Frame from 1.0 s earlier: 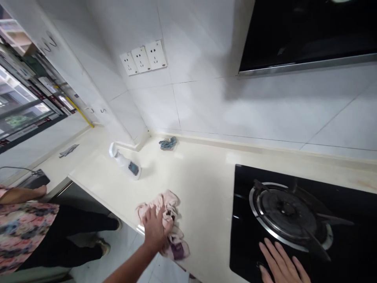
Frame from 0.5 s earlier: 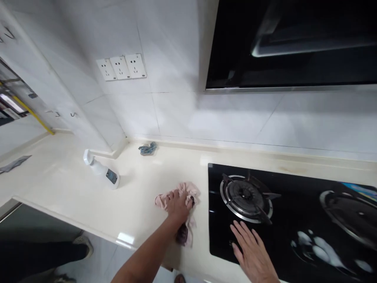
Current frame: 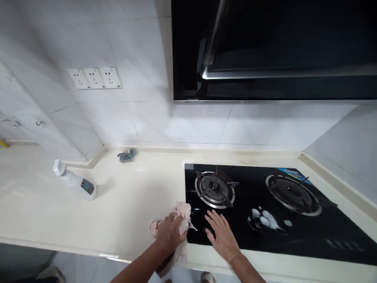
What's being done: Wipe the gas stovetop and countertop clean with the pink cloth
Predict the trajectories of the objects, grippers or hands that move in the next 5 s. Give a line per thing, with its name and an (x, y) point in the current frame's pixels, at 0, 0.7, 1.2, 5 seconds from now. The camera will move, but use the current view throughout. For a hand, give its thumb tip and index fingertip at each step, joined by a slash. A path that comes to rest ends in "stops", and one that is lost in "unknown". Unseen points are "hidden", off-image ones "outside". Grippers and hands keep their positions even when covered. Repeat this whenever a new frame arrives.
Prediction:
pink cloth: (176, 228) (213, 217) (189, 218) (232, 172)
left hand: (182, 229)/(181, 217) (216, 255)/(216, 223) (167, 214)/(167, 206) (190, 221)/(191, 208)
right hand: (208, 228)/(204, 217) (219, 230)/(217, 218) (184, 230)/(181, 216) (231, 173)/(224, 166)

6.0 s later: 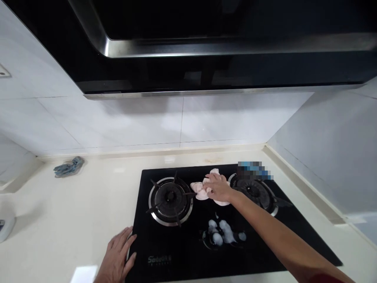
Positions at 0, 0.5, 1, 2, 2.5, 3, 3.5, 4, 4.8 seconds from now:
pink cloth: (210, 188) (214, 191) (214, 191) (211, 196) stops
right hand: (208, 194)/(204, 192) (194, 201)/(196, 195) (194, 199)/(197, 194) (194, 205)/(195, 211) (195, 204)/(196, 209) (195, 203)/(197, 207) (194, 205)/(197, 209) (192, 213)/(194, 218) (189, 220)/(190, 225)

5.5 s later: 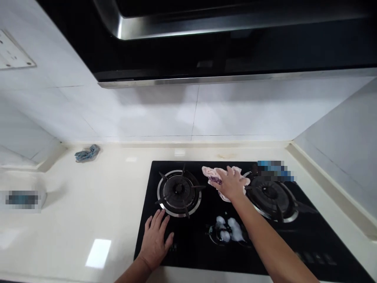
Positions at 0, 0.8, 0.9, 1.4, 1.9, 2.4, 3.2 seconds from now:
pink cloth: (225, 181) (219, 177) (219, 182) (217, 169) (229, 172) (248, 151) (231, 181)
right hand: (212, 180)/(217, 170) (209, 175)/(211, 170) (209, 180)/(210, 174) (207, 173)/(203, 164) (218, 173)/(214, 166) (239, 147)/(234, 143) (215, 170)/(218, 171)

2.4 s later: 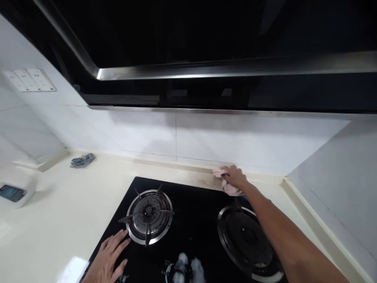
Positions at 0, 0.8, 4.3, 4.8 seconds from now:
pink cloth: (229, 182) (200, 212) hidden (202, 203)
right hand: (223, 176)/(219, 171) (192, 197)/(197, 199) unknown

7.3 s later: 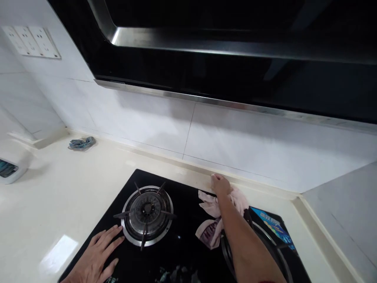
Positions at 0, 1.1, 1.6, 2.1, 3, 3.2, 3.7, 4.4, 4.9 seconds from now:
pink cloth: (219, 213) (220, 214) (222, 209) (222, 209) (217, 207) (217, 205) (223, 208) (220, 203) (218, 200)
left hand: (117, 256)/(125, 238) (116, 257)/(126, 240) (115, 255)/(125, 238) (140, 229)/(145, 216) (230, 184)/(231, 185) (214, 182)/(217, 181) (241, 188)/(240, 191) (222, 191)/(227, 187) (208, 173)/(206, 175)
right hand: (214, 175)/(214, 176) (212, 177)/(211, 179) (241, 189)/(236, 188) (282, 252)/(276, 236) (286, 251)/(281, 237) stops

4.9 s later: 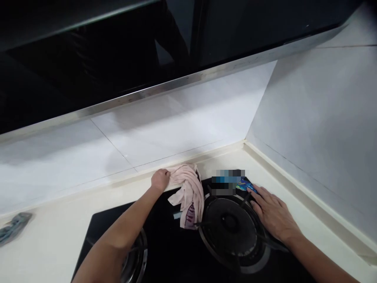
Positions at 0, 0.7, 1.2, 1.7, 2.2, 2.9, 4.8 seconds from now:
pink cloth: (188, 193) (194, 192) (188, 193) (182, 192) (202, 190) hidden (170, 178)
left hand: (168, 173)/(169, 175) (188, 166)/(186, 167) (176, 169)/(177, 169) (158, 178)/(157, 177) (202, 177)/(202, 180) unknown

